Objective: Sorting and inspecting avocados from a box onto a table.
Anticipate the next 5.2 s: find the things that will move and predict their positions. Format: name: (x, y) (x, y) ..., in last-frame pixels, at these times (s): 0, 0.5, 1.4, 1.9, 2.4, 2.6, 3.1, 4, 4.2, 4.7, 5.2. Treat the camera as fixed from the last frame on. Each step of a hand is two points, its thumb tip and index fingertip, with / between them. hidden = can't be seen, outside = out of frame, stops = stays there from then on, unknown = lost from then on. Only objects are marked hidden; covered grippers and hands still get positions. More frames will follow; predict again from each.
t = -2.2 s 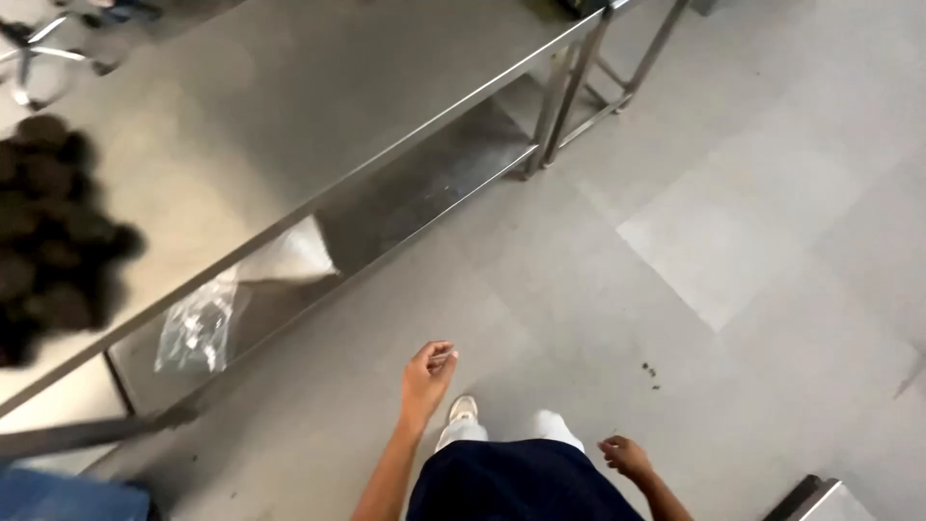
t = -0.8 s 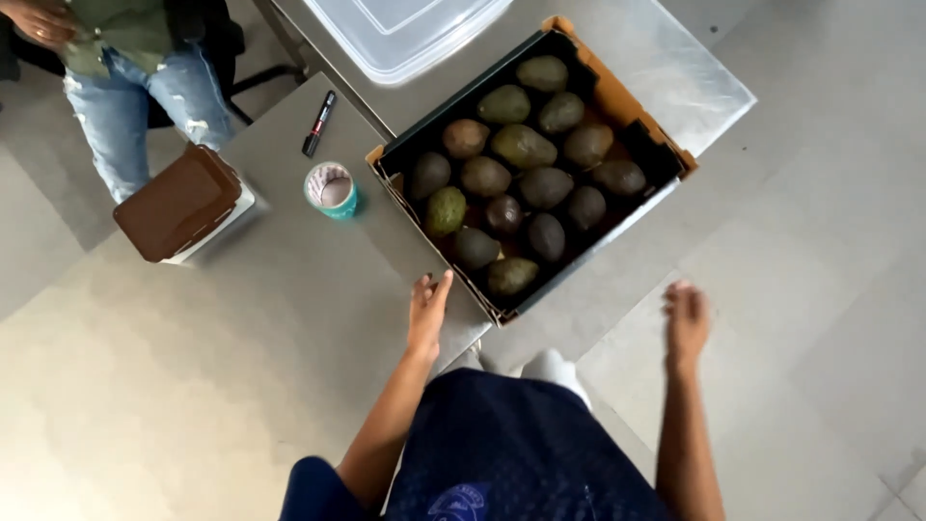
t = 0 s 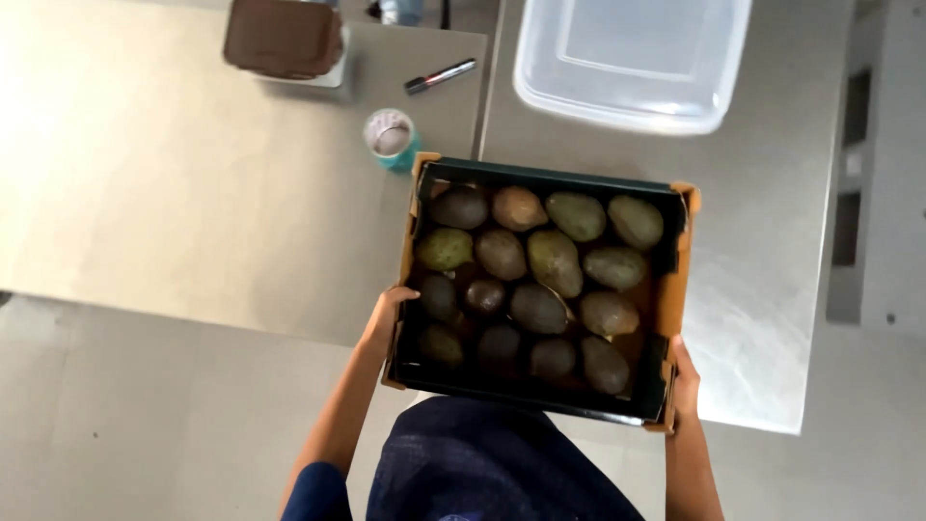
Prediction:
cardboard avocado box: (541, 292) (577, 307) (541, 278) (515, 253) (530, 244) (509, 241) (505, 215) (505, 215) (508, 191) (511, 192) (520, 192)
left hand: (413, 292)/(424, 289) (442, 319)/(447, 318) (412, 320)/(423, 319) (391, 256)/(398, 255) (404, 224)/(392, 208) (413, 256)/(388, 226) (390, 243)/(365, 219) (385, 222)/(377, 196) (389, 225)/(380, 199) (387, 222)/(360, 191) (423, 230)/(389, 181)
right hand: (679, 340)/(655, 333) (717, 358)/(708, 345) (666, 293)/(663, 263) (635, 289)/(640, 266) (644, 292)/(683, 281) (608, 272)/(654, 258) (767, 343)/(724, 275) (752, 350)/(702, 291) (645, 273)/(669, 276) (599, 271)/(621, 288) (594, 270)/(613, 283)

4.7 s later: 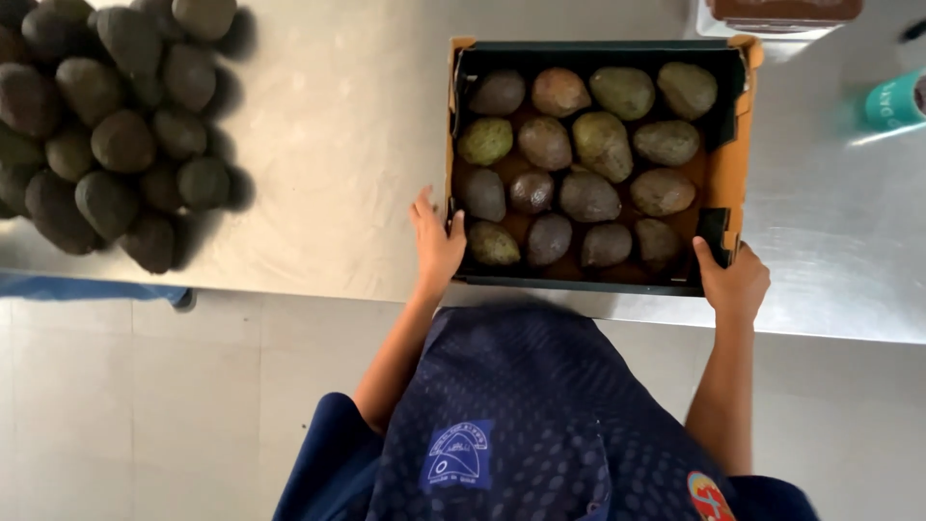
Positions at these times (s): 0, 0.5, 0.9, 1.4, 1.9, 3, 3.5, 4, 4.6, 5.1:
dark brown avocado: (657, 242) (657, 242) (657, 242) (657, 242) (657, 242) (653, 247) (484, 243) (344, 217) (238, 89) (234, 69)
left hand: (460, 214)/(429, 186) (498, 219)/(459, 171) (507, 218)/(487, 159) (522, 211)/(517, 166) (512, 211)/(509, 167) (513, 282)/(513, 259) (475, 267)/(477, 236) (376, 222)/(373, 213) (286, 109)/(235, 82) (275, 96)/(215, 61)
right hand: (694, 240)/(718, 256) (688, 240)/(710, 251) (686, 238)/(708, 248) (680, 234)/(708, 241) (632, 266)/(654, 220) (624, 268)/(673, 233) (485, 261)/(517, 222) (373, 281)/(391, 227) (435, 251)/(446, 218) (432, 249)/(442, 220)

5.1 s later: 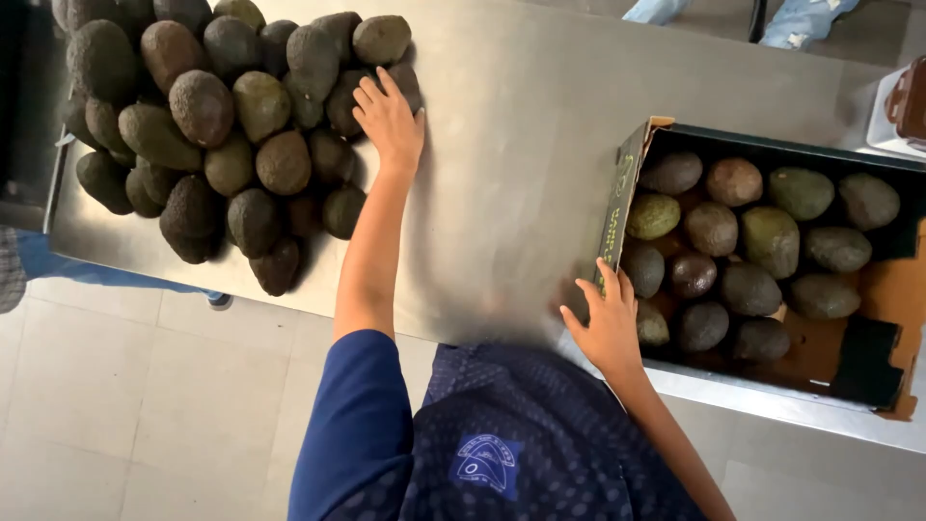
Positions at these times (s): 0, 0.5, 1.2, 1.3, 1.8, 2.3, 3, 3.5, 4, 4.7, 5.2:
olive-brown bumpy avocado: (823, 297) (823, 297) (823, 297) (823, 297) (808, 296) (803, 292) (845, 344) (775, 369) (761, 378) (680, 330) (490, 274)
left hand: (418, 114)/(375, 70) (554, 258)/(535, 228) (631, 304)/(621, 261) (633, 304)/(625, 262) (628, 299)/(618, 263) (626, 300)/(617, 267) (634, 307)/(626, 272) (765, 424)/(784, 376) (742, 430)/(758, 385) (680, 378)/(646, 307) (529, 291)/(468, 253)
right hand: (564, 312)/(580, 283) (560, 308)/(575, 278) (696, 338)/(719, 318) (737, 335)/(764, 319) (777, 315)/(820, 272) (768, 312)/(815, 270) (911, 345)/(812, 299) (834, 352)/(732, 324) (823, 365)/(726, 328) (698, 356)/(704, 302) (583, 357)/(591, 308)

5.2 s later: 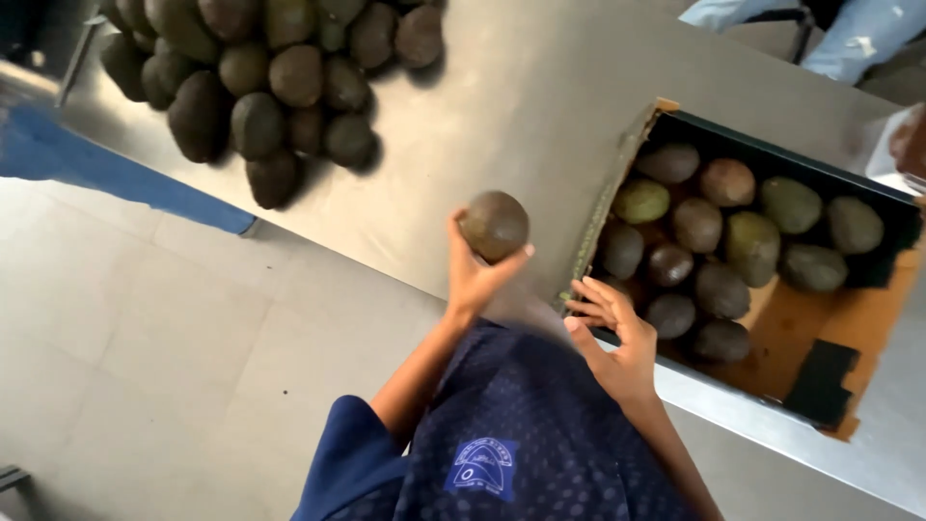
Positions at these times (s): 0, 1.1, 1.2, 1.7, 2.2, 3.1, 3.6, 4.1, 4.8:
olive-brown bumpy avocado: (495, 226) (402, 90) (399, 87) (398, 105) stops
dark green avocado: (813, 268) (813, 268) (813, 268) (813, 268) (813, 268) (806, 259) (783, 301) (765, 309) (766, 315)
left hand: (531, 251)/(477, 207) (424, 112)/(371, 70) (431, 116)/(374, 66) (619, 312)/(627, 291) (625, 309)/(641, 288) (647, 313)/(650, 281) (647, 307)/(646, 282) (706, 456)/(746, 426) outside
right hand: (572, 321)/(588, 277) (554, 302)/(578, 277) (555, 302)/(580, 275) (641, 304)/(666, 285) (761, 347)/(787, 345) (799, 277)/(826, 244) (772, 318)/(823, 295) (733, 323)/(790, 301) (737, 324)/(794, 303)

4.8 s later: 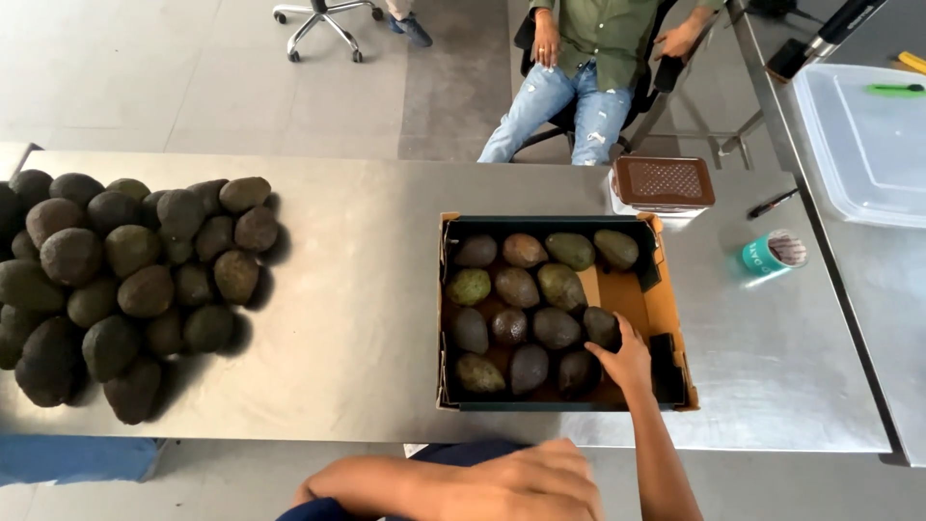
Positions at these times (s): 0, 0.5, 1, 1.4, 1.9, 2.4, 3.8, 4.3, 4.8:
dark green avocado: (602, 329) (603, 330) (604, 328) (557, 330) (406, 344) (272, 312) (202, 219) (190, 240) (190, 240)
left hand: outside (563, 462)/(582, 427) (501, 390)/(499, 364) (498, 384)/(493, 356) (415, 355)/(405, 328) (297, 318)/(276, 306) (223, 241)/(172, 222) (329, 287)/(364, 262) (466, 332)/(458, 299)
right hand: (588, 345)/(619, 311) (588, 346)/(617, 312) (587, 343)/(616, 312) (549, 343)/(564, 324) (440, 340)/(431, 328) (409, 351)/(426, 322) (418, 360)/(439, 334) (417, 367)/(438, 337) (509, 340)/(528, 321)

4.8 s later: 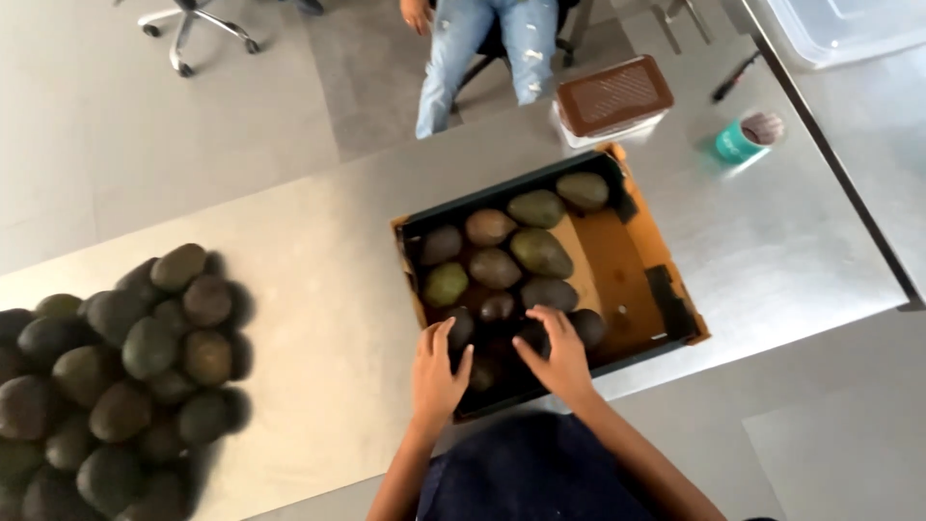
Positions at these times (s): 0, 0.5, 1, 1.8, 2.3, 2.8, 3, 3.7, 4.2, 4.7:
olive green avocado: (583, 190) (583, 190) (577, 200) (616, 275) (607, 267) (422, 382) (371, 422) (358, 413) (332, 412) (250, 443)
left hand: (470, 347)/(450, 317) (477, 352)/(458, 325) (474, 358)/(456, 335) (476, 364)/(466, 350) (431, 411)/(483, 396) (417, 403)/(409, 361) (386, 412)/(376, 383) (354, 404)/(356, 383) (327, 404)/(328, 390) (232, 450)/(243, 425)
right hand: (516, 340)/(529, 313) (587, 235)/(604, 203) (576, 228)/(594, 186) (598, 296)/(638, 280) (591, 280)/(636, 274) (438, 383)/(457, 359) (437, 436)/(414, 420) (555, 428)/(488, 473) (536, 332)/(500, 390) (468, 297)/(448, 353)

